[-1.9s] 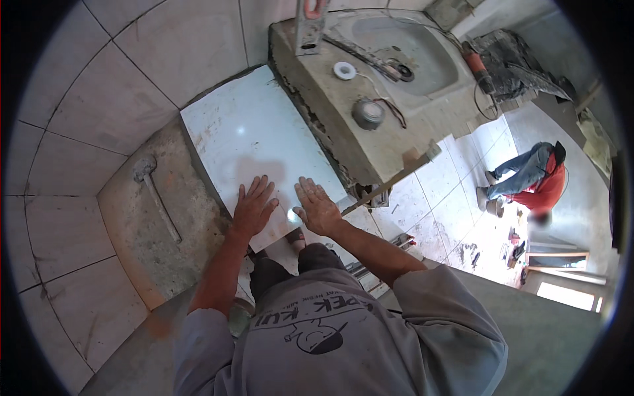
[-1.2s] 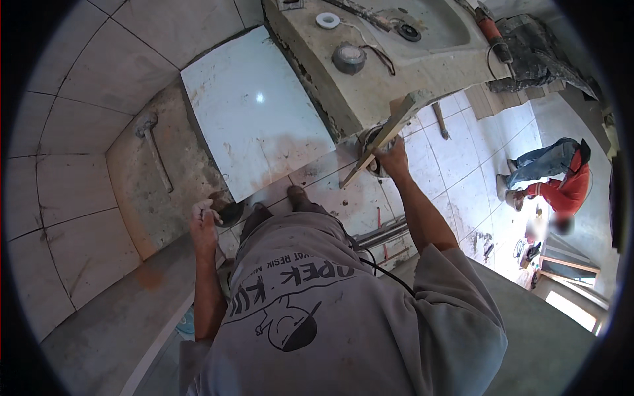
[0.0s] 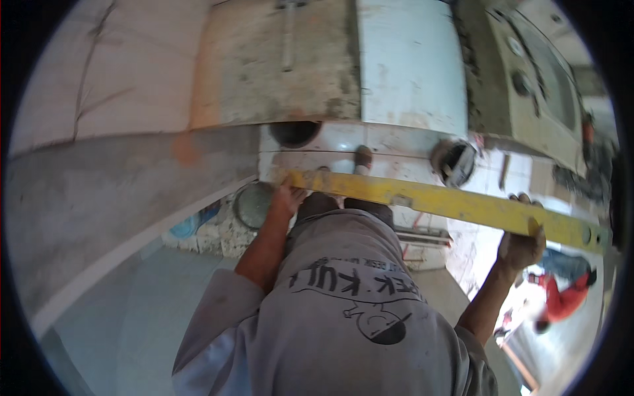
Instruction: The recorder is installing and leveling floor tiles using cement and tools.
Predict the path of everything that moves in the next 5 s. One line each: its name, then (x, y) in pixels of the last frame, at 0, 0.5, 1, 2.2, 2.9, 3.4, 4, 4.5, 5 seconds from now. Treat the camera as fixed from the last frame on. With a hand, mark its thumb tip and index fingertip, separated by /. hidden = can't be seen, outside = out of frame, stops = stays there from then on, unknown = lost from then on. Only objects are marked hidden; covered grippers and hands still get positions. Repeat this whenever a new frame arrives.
long yellow spirit level: (436, 200) (341, 156) (331, 139) (357, 133) (355, 132) (340, 134) (344, 133) stops
left hand: (283, 172)/(293, 174) (238, 149)/(244, 145) (224, 138)/(231, 135) (219, 138)/(223, 136) (221, 138)/(226, 135) (240, 138)/(247, 134) (278, 138)/(288, 136) (349, 144)/(355, 141) (371, 143)/(376, 141)
right hand: (542, 231)/(536, 202) (474, 170)/(467, 165) (450, 151)/(446, 147) (447, 143)/(444, 140) (447, 144)/(442, 140) (448, 147)/(445, 143) (449, 147)/(445, 143) (448, 145)/(439, 141) (444, 145)/(431, 146)

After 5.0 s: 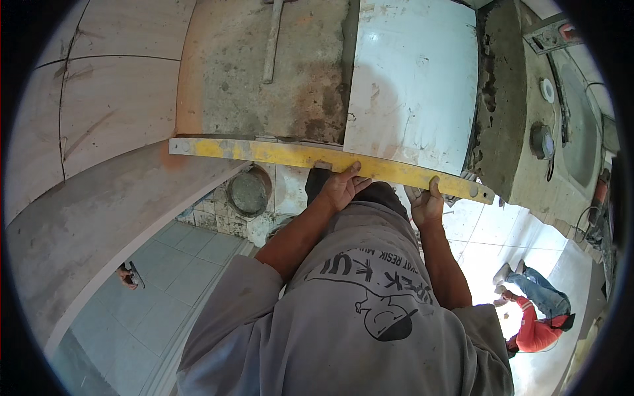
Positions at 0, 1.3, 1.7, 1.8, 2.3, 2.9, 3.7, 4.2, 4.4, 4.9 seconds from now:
long yellow spirit level: (327, 159) (342, 160) (356, 162) (348, 162) (331, 159) (330, 155) (345, 162) stops
left hand: (356, 163)/(363, 159) (356, 153)/(356, 149) (351, 150)/(352, 146) (351, 153)/(351, 148) (363, 156)/(360, 151) (360, 154)/(358, 150) (352, 155)/(350, 149) (354, 155)/(350, 148) stops
right hand: (437, 175)/(425, 169) (440, 179)/(417, 180) (441, 180)/(418, 185) (439, 180)/(417, 185) (441, 183)/(421, 188) (441, 177)/(422, 185) (436, 178)/(417, 196) (432, 187)/(421, 205) (435, 190)/(437, 195) (406, 159)/(407, 142)

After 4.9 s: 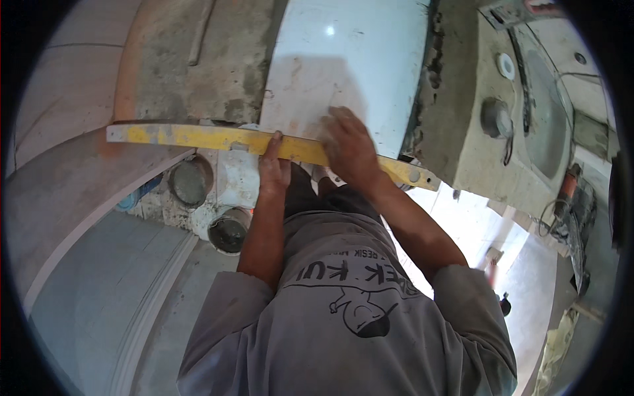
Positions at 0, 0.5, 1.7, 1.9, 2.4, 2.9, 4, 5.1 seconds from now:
long yellow spirit level: (263, 143) (262, 146) (251, 144) (249, 142) (250, 153) (250, 149) (253, 146) (256, 146)
right hand: (324, 139)/(325, 120) (303, 147)/(297, 122) (300, 146)/(297, 119) (279, 117)/(274, 87) (287, 50)/(289, 23) (290, 45)/(292, 20) (293, 40)/(297, 13) (291, 45)/(295, 17)

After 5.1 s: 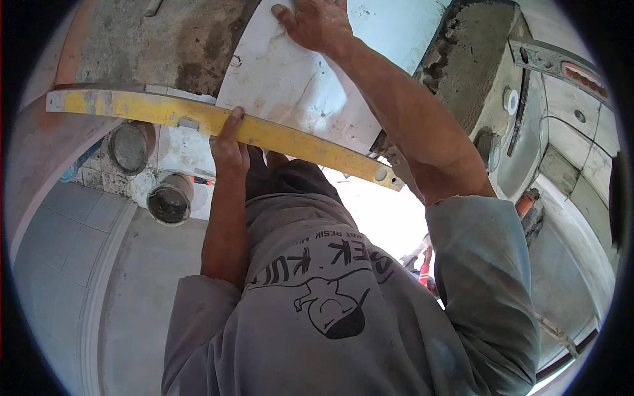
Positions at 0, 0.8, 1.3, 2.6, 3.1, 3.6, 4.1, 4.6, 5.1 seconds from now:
left hand: (231, 118)/(232, 107) (246, 115)/(240, 112) (243, 112)/(237, 111) (247, 114)/(241, 111) (246, 111)/(241, 109) (244, 112)/(239, 110) (247, 112)/(240, 109) (250, 113)/(246, 111) (240, 117)/(232, 111)

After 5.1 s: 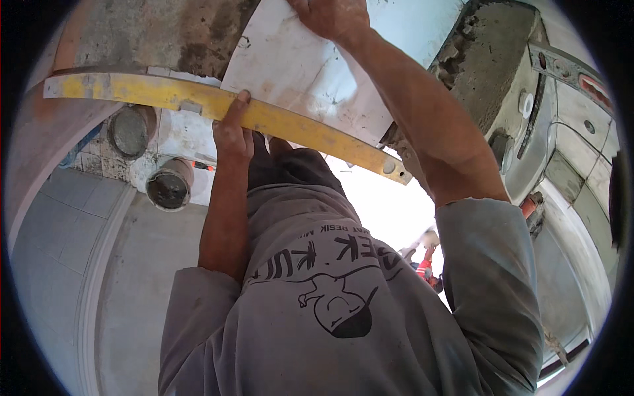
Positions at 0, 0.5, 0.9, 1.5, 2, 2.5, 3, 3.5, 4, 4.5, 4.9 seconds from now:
long yellow spirit level: (212, 101) (202, 102) (193, 100) (191, 123) (163, 170) (98, 188) hidden (32, 150) (37, 114) (38, 108) hidden
left hand: (246, 100)/(238, 93) (244, 97)/(239, 89) (248, 96)/(244, 89) (242, 121)/(242, 112) (257, 157)/(257, 150) (242, 159)/(237, 144) (130, 117)/(117, 114) (108, 173)/(102, 169) (100, 167)/(98, 163) (105, 151)/(105, 143) (115, 54)/(123, 61)

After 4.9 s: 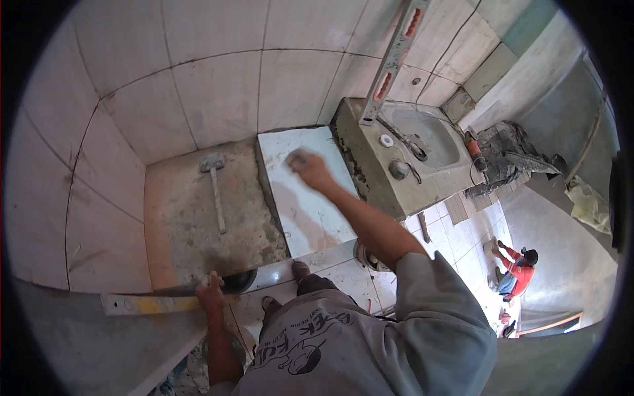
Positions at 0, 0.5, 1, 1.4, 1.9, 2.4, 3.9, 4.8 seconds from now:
grey spirit level with red grips: (398, 54) (392, 61) (374, 103) (306, 181) (329, 195) stops
left hand: (212, 273)/(217, 278) (239, 253)/(240, 254) (253, 214)/(252, 216) (233, 209)/(229, 208) (245, 214)/(244, 212) (236, 219)/(235, 219) (261, 212)/(258, 208) (272, 180)/(270, 166)
right hand: (286, 165)/(289, 160) (376, 60)/(404, 62) (364, 87)/(387, 83) (301, 195)/(311, 185) (325, 208)/(334, 203) (341, 201)/(356, 201) (327, 215)/(340, 214) (340, 200)/(346, 201)

